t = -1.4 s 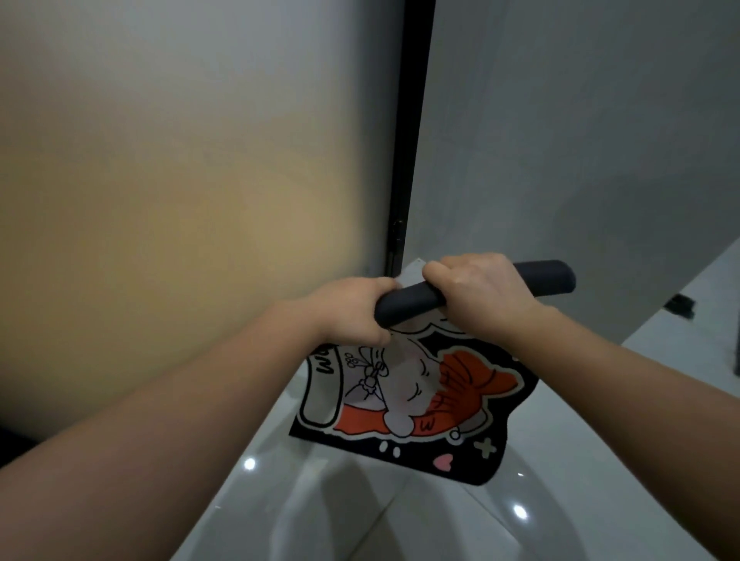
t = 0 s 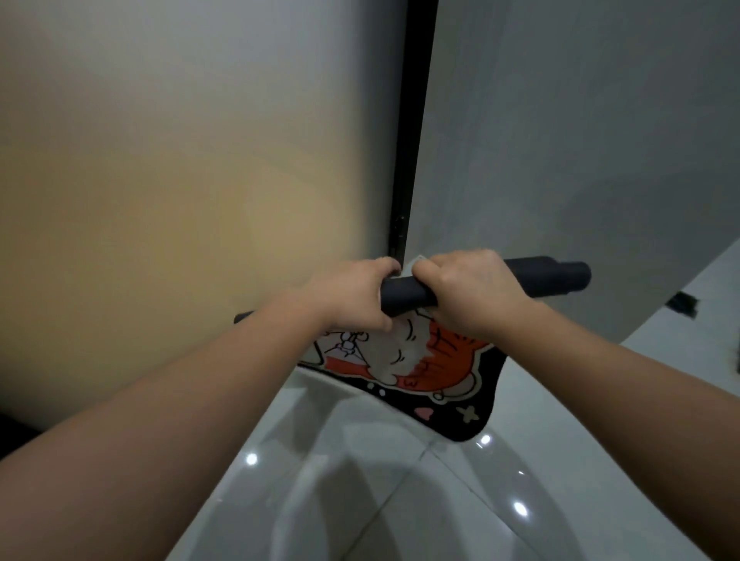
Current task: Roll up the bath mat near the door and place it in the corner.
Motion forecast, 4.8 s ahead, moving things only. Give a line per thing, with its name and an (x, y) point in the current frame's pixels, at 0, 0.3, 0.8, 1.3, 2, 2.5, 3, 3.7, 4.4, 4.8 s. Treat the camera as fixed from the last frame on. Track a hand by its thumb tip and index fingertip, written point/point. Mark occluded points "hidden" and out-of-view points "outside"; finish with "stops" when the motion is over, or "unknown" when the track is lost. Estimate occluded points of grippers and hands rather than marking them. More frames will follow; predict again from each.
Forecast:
black bath mat with cartoon print: (413, 330) (404, 328) (421, 321) (437, 326) (434, 316) (429, 305) (425, 313) (419, 320) (413, 330) (403, 342)
left hand: (391, 322)/(401, 278) (390, 303)/(397, 285) (406, 336)/(414, 303) (429, 337)/(429, 299) (432, 340)/(424, 302) (426, 318)/(421, 288) (414, 325)/(415, 293) (404, 325)/(408, 302) (401, 349)/(401, 318) (402, 379)/(396, 347)
right hand: (427, 294)/(424, 280) (430, 329)/(417, 293) (448, 304)/(447, 287) (459, 318)/(456, 299) (455, 311)/(451, 293) (448, 319)/(445, 298) (440, 348)/(427, 309) (438, 345)/(422, 317) (434, 349)/(427, 324) (409, 349)/(404, 333)

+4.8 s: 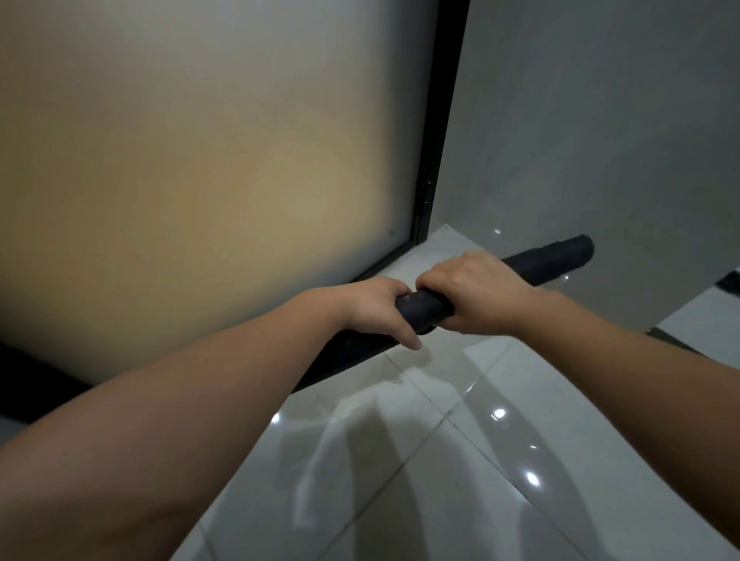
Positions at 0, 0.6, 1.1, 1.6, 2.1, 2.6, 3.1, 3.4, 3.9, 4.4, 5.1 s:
black bath mat with cartoon print: (425, 309) (447, 288) (469, 204) (326, 155) (159, 259) outside outside outside outside outside outside
left hand: (423, 346)/(417, 314) (443, 295)/(438, 258) (495, 236)/(460, 224) (365, 221)/(335, 197) (245, 278)/(212, 278) outside outside outside outside outside outside
right hand: (431, 315)/(427, 299) (469, 308)/(471, 284) (454, 267)/(456, 251) (315, 273)/(304, 247) (242, 329)/(218, 312) outside outside outside outside outside outside

